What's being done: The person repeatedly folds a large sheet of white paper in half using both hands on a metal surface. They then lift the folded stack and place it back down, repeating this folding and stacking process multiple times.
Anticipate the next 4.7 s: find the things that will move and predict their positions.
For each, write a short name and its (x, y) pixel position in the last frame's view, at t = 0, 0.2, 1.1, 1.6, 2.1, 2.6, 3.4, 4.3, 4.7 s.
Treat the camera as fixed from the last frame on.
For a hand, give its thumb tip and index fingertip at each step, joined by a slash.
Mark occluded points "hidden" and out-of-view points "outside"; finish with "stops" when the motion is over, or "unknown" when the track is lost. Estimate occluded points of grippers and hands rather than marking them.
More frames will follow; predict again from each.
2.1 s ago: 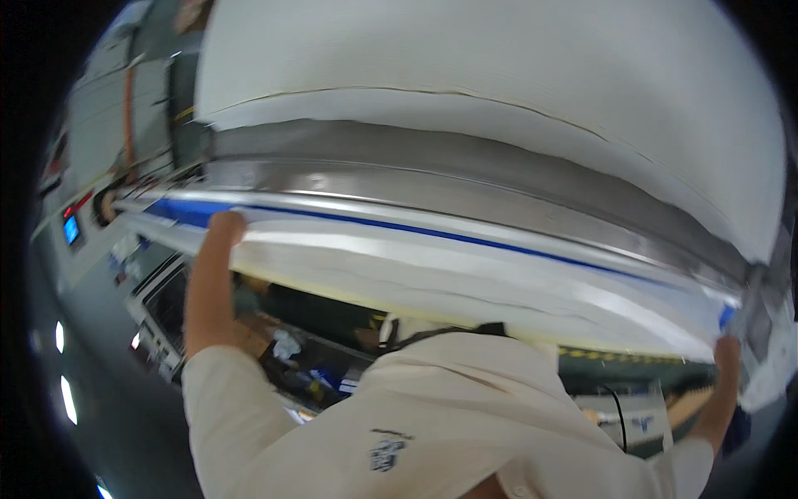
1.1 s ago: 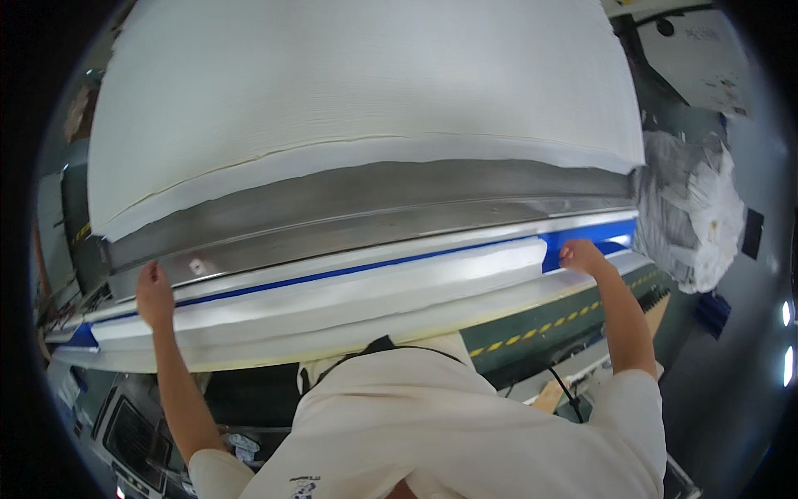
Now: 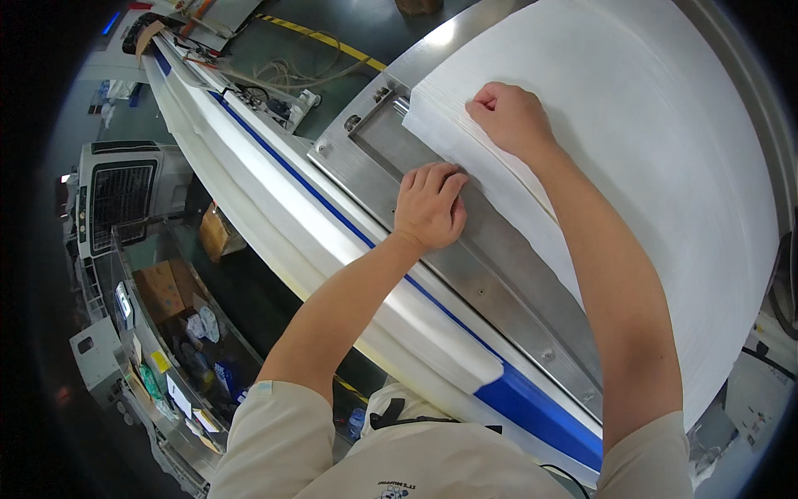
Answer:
long white folded paper stack: (549, 231) (549, 231) (536, 198) (555, 268) (583, 312) (551, 271) (570, 347) (556, 326) (482, 380)
left hand: (456, 198)/(466, 177) (458, 198)/(467, 171) (428, 131)/(435, 106) (400, 144)/(424, 117) (385, 114)/(403, 109) (392, 125)/(409, 104) (350, 87)/(350, 87) (322, 81)/(348, 72) (263, 174)/(274, 172)
right hand: (475, 104)/(481, 107) (476, 103)/(485, 104) (482, 98)/(491, 101) (524, 211)/(530, 211) (660, 397)/(655, 400) (660, 407)/(655, 406) (662, 439)/(658, 441) (667, 466)/(671, 460) (632, 487)/(633, 480)

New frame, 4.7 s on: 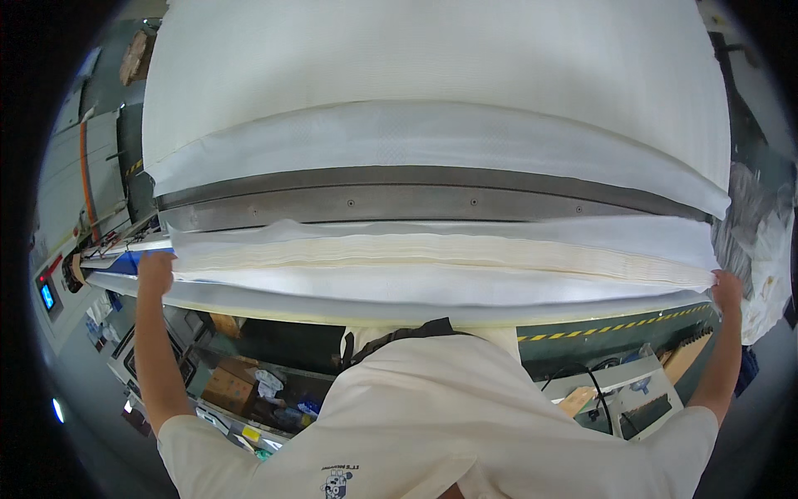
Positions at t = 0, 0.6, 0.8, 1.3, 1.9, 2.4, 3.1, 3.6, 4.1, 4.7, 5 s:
long white folded paper stack: (436, 264) (401, 281) (420, 283) (395, 268) (304, 268) (217, 274) (195, 282) (161, 289) stops
long white folded paper stack: hidden hidden hidden hidden hidden hidden hidden hidden (296, 117) (296, 117) (276, 109)
left hand: (163, 268)/(170, 260) (176, 268)/(173, 266) (170, 248)/(166, 236) (190, 220)/(184, 213) (246, 207)/(242, 191) (355, 288)/(357, 262) (344, 293)/(349, 283) (318, 255)/(311, 233) (221, 174)/(213, 164) (218, 177)/(203, 165) (189, 160)/(167, 145)
right hand: (718, 283)/(714, 273) (692, 292)/(693, 293) (671, 294)/(672, 289) (642, 276)/(646, 273) (511, 270)/(526, 240) (394, 285)/(405, 258) (345, 220)/(335, 249) (357, 234)/(352, 266) (221, 146)/(232, 140) (181, 125)/(189, 119) (184, 122)/(191, 114)

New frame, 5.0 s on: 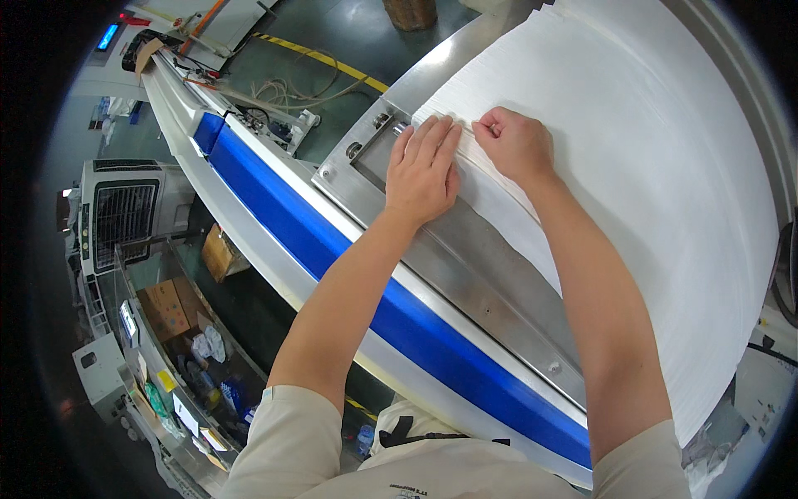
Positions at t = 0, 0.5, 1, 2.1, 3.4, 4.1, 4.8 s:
long white folded paper stack: (530, 212) (532, 206) (529, 215) (586, 351) (497, 411) (475, 396) (439, 359)
left hand: (449, 165)/(458, 128) (438, 169)/(448, 143) (437, 165)/(442, 147) (350, 109)/(353, 107) (271, 229)/(280, 228) (281, 187)/(284, 174) (344, 188)/(345, 169)
right hand: (478, 125)/(488, 127) (483, 121)/(491, 126) (476, 124)/(486, 126) (676, 422)/(664, 429) (635, 491)/(636, 485) (613, 495)/(616, 492) (604, 452)/(606, 452)

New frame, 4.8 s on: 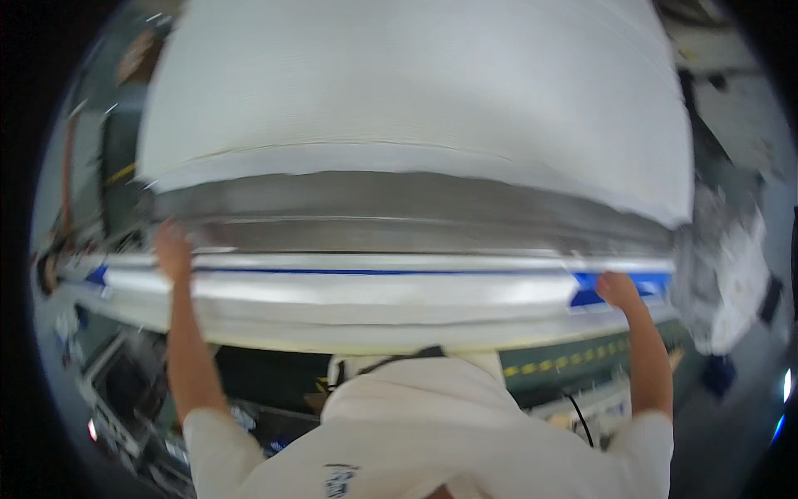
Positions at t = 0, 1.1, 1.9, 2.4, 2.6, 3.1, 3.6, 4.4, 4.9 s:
long white folded paper stack: hidden (265, 149) (240, 141) (246, 141) (246, 142) (318, 157) (443, 169) (463, 185) (436, 275)
left hand: (173, 233)/(166, 221) (217, 190)/(209, 174) (180, 175)/(171, 154) (180, 169)/(168, 152) (180, 167)/(170, 149) (178, 198)/(176, 175) (162, 180)/(169, 173) (152, 187)/(160, 177) (134, 261)/(143, 252)
right hand: (597, 284)/(601, 282) (186, 129)/(194, 125) (190, 122)/(196, 119) (190, 123)/(197, 115) (188, 124)/(196, 120) (229, 160)/(246, 156) (629, 188)/(625, 205) (689, 248)/(686, 235) (694, 290)/(693, 278)

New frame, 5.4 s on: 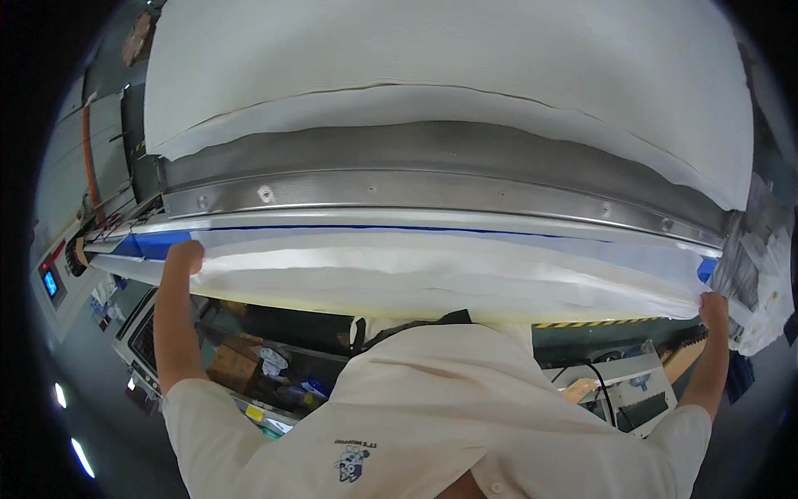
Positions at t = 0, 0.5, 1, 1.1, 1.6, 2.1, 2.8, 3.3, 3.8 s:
long white folded paper stack: (443, 272) (428, 267) (418, 263) stops
long white folded paper stack: hidden hidden hidden hidden hidden (282, 99) (243, 103) stops
left hand: (192, 264)/(195, 263) (169, 232)/(165, 223) (200, 209)/(197, 204) (205, 205)/(201, 200) (224, 156)/(216, 148) (229, 154)/(221, 144) (184, 142)/(163, 130) (185, 136)/(169, 125) (192, 142)/(182, 132)
right hand: (704, 301)/(704, 300) (683, 302)/(683, 294) (642, 282)/(646, 274) (637, 272)/(639, 271) (506, 162)/(513, 161) (185, 106)/(194, 98) (187, 98)/(193, 91) stops

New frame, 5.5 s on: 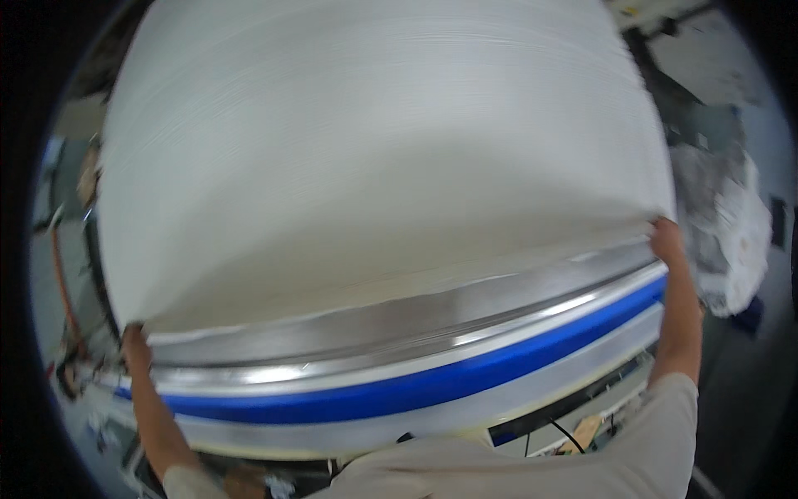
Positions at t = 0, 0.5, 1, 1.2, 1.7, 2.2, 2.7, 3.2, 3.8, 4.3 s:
long white folded paper stack: (405, 289) (326, 347) (392, 403) (389, 406) (404, 386) (377, 396) (284, 428) (224, 432) (206, 427) (206, 427)
left hand: (150, 331)/(148, 320) (140, 351)/(143, 334) (193, 401)/(199, 395) (202, 408)/(204, 404) (185, 375)/(180, 365) (209, 361)/(206, 354) (447, 411)/(450, 381) (380, 415)/(377, 404) (274, 374)/(265, 361) (208, 325)/(197, 318)
right hand: (669, 234)/(666, 223) (710, 239)/(704, 225) (689, 311)/(685, 302) (675, 313)/(676, 311) (659, 334)/(657, 323) (591, 353)/(594, 332) (479, 402)/(474, 378) (338, 364)/(338, 389) (381, 367)/(380, 386) (228, 323)/(235, 313)

